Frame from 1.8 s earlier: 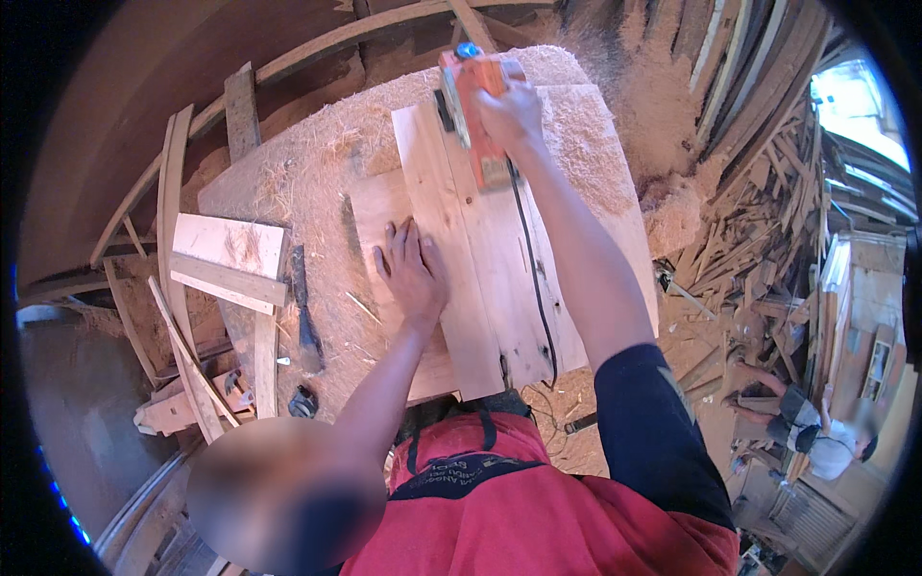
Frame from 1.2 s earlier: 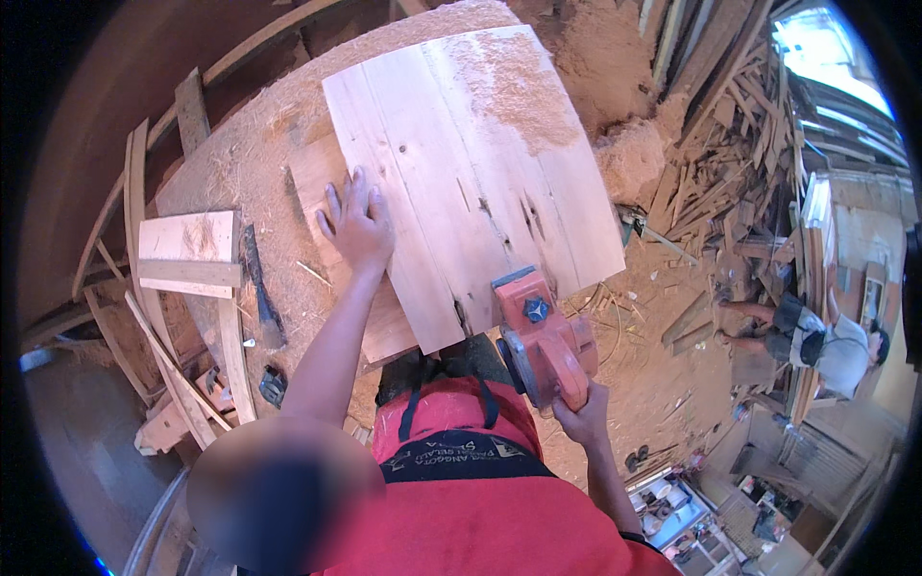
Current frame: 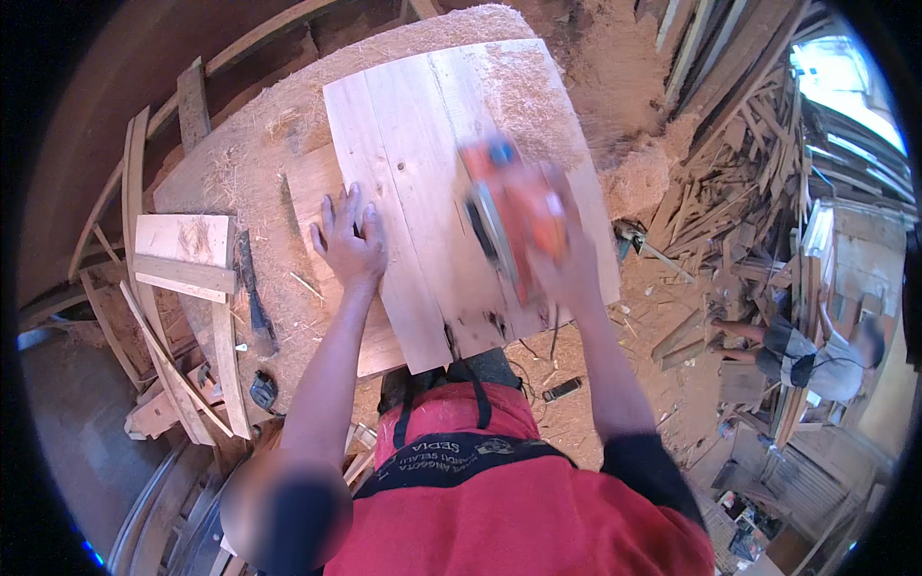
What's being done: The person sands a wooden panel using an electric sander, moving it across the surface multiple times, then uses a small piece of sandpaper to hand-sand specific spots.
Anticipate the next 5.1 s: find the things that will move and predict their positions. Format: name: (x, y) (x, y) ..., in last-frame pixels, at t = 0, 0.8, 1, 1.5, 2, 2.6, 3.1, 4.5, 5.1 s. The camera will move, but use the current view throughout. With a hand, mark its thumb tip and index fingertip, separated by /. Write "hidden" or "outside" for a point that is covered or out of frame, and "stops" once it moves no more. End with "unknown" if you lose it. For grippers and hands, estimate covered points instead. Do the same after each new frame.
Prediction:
orange electric planer: (511, 213) (485, 124) (485, 51) (589, 328) (548, 151) (571, 174) (605, 268) (606, 220) (500, 203)
left hand: (370, 211)/(352, 188) (365, 221)/(347, 198) (371, 211)/(354, 188) (367, 211)/(349, 188) (367, 218)/(348, 196) (362, 217)/(345, 195) (360, 218)/(342, 197) (364, 207)/(348, 188) (423, 339)/(394, 321)
right hand: (526, 245)/(539, 205) (498, 126)/(502, 119) (478, 34)/(490, 42) (597, 380)/(599, 369) (555, 168)/(558, 164) (587, 199)/(596, 175) (619, 319)/(621, 314) (634, 226)/(636, 211) (530, 216)/(519, 196)

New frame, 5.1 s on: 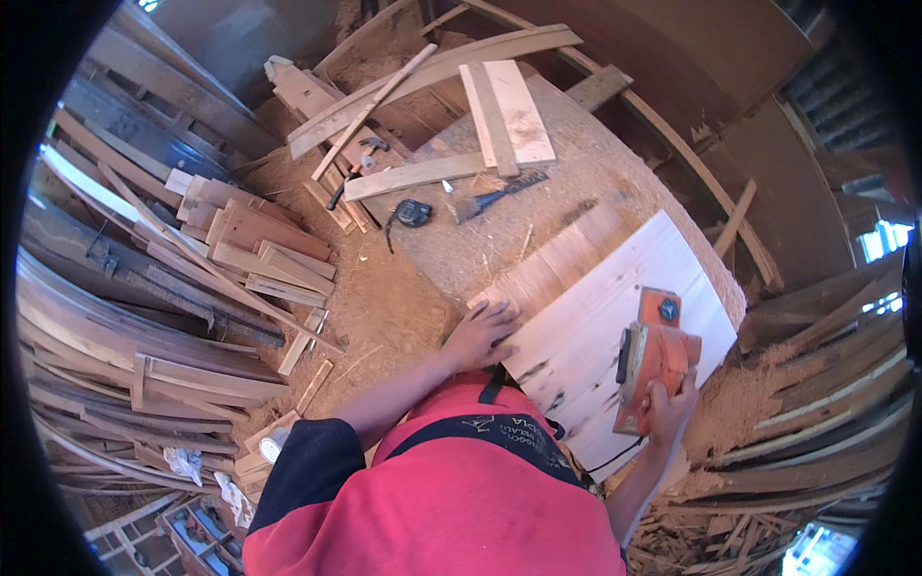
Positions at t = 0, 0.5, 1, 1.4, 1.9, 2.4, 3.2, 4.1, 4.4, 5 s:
orange electric planer: (655, 361) (557, 257) (538, 253) (581, 285) (559, 274) (562, 273) (561, 275) (566, 283) stops
small white glue bottle: (366, 161) (366, 161) (366, 161) (366, 161) (366, 161) (362, 163) (335, 120) (392, 255) (386, 221) (398, 214)
left hand: (514, 351)/(516, 323) (416, 324)/(418, 322) (378, 306)/(379, 316) (383, 305)/(383, 312) (382, 292)/(383, 296) (362, 177)/(354, 171) (330, 124)/(335, 129) (404, 274)/(404, 264) (389, 238)/(394, 227) (396, 141)/(398, 143)
right hand: (657, 383)/(664, 370) (571, 270)/(577, 261) (545, 261)/(559, 253) (590, 305)/(603, 288) (578, 295)/(581, 286) (593, 307)/(594, 295) (590, 309)/(594, 289) (407, 272)/(412, 245) (395, 242)/(403, 224) (397, 235)/(413, 231)

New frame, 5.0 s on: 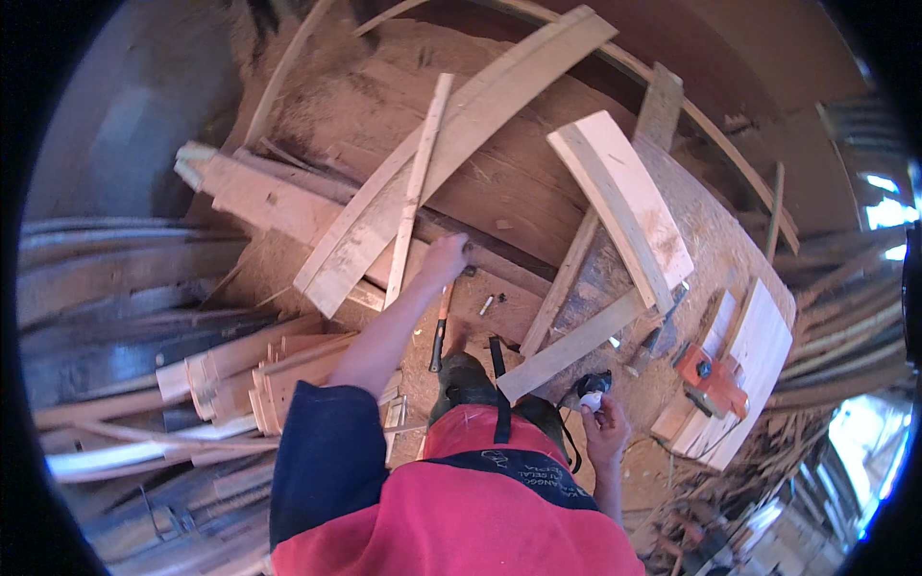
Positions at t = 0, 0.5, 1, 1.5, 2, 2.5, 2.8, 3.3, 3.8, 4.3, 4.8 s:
small white glue bottle: (592, 400) (607, 444) (688, 455) (742, 435) (733, 437) stops
left hand: (463, 243)/(462, 241) (459, 247)/(455, 242) (490, 234)/(489, 231) (669, 426)/(670, 418) (683, 446)/(697, 415) (675, 452)/(694, 419) (680, 448)/(696, 416) (681, 441)/(698, 410) (676, 451)/(696, 423) (668, 440)/(681, 410) (673, 453)/(688, 425)
right hand: (586, 409)/(596, 395) (581, 445)/(595, 433) (663, 452)/(673, 443) (730, 432)/(737, 424) (722, 433)/(728, 425) stops

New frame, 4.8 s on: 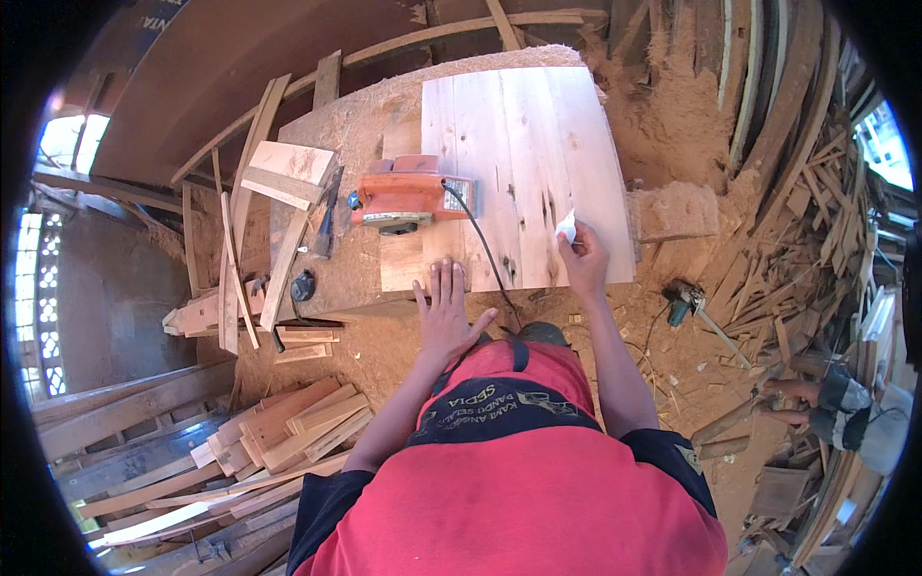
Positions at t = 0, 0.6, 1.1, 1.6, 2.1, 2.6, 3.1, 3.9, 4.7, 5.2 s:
small white glue bottle: (568, 228) (567, 228) (571, 228) (568, 229) (571, 229) (490, 274) (514, 257) (501, 263) stops
left hand: (493, 310)/(456, 264) (498, 295)/(468, 247) (497, 299)/(461, 254) (498, 291)/(465, 246) (502, 313)/(485, 263) (455, 309)/(443, 281) (417, 372)/(415, 371) (422, 354)/(424, 357) (423, 362)/(427, 367) (420, 370)/(425, 376)
right hand: (561, 237)/(569, 222) (562, 237)/(570, 220) (564, 236)/(570, 221) (563, 237)/(569, 221) (564, 238)/(570, 222) (493, 286)/(487, 267) (516, 268)/(514, 247) (499, 269)/(501, 260) stops

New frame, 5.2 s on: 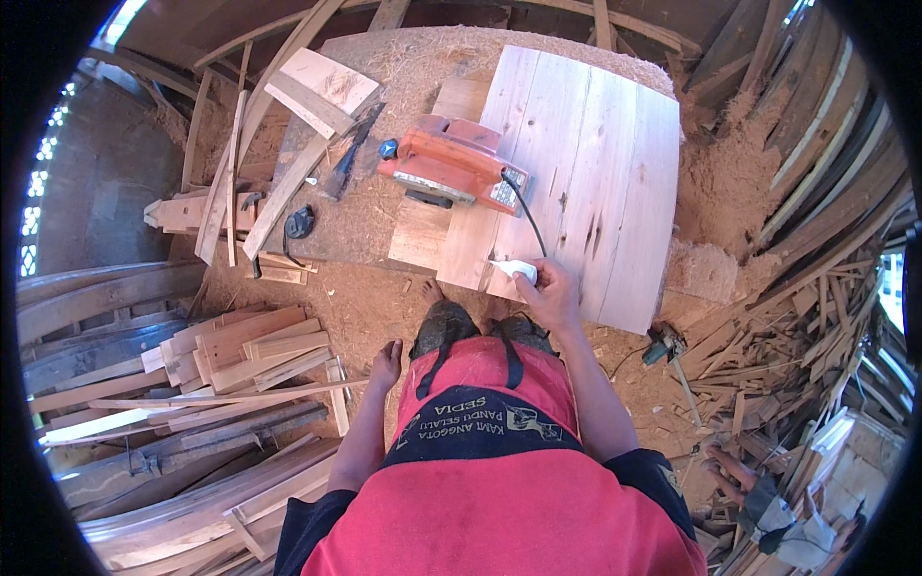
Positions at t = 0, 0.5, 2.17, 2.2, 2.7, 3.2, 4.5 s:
small white glue bottle: (520, 271) (517, 277) (510, 289) (510, 289) (510, 285) (570, 260) (534, 337)
left hand: (397, 340)/(399, 344) (398, 338)/(398, 342) (399, 336)/(400, 342) (399, 336)/(400, 342) (399, 337)/(399, 341) (346, 267)/(341, 263) (288, 191)/(286, 189)

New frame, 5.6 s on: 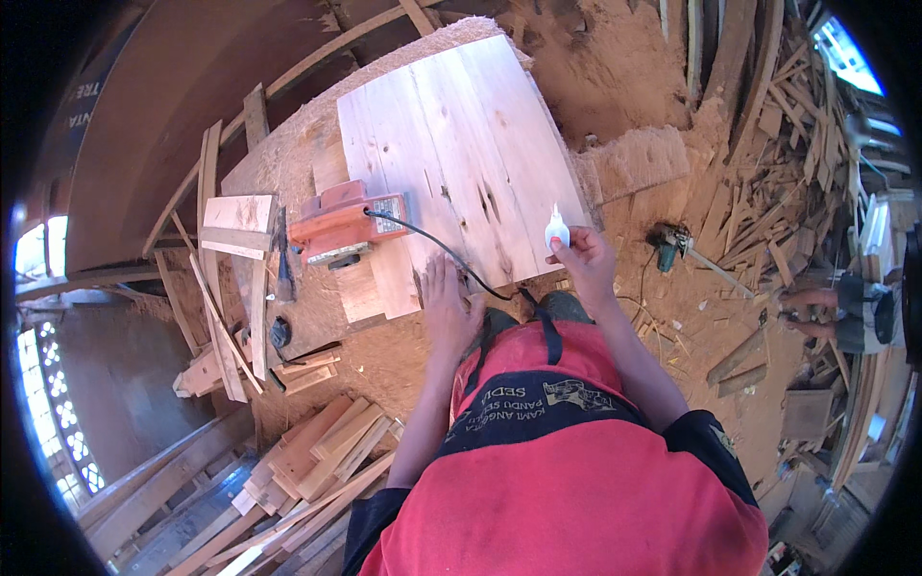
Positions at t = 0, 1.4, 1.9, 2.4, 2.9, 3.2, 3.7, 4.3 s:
small white glue bottle: (558, 233) (534, 246) (478, 257) (486, 260) (484, 259) (485, 257) (493, 264) (492, 269)
left hand: (473, 287)/(449, 259) (489, 302)/(452, 264) (515, 332)/(514, 316) (459, 381)/(454, 381) (464, 364)/(458, 361) (463, 368)/(457, 367) stops
right hand: (554, 242)/(558, 233) (535, 257)/(535, 243) (482, 267)/(477, 254) (488, 264)/(487, 254) (487, 263)/(487, 253) (488, 263)/(487, 253) (493, 269)/(494, 258) (494, 273)/(494, 260)

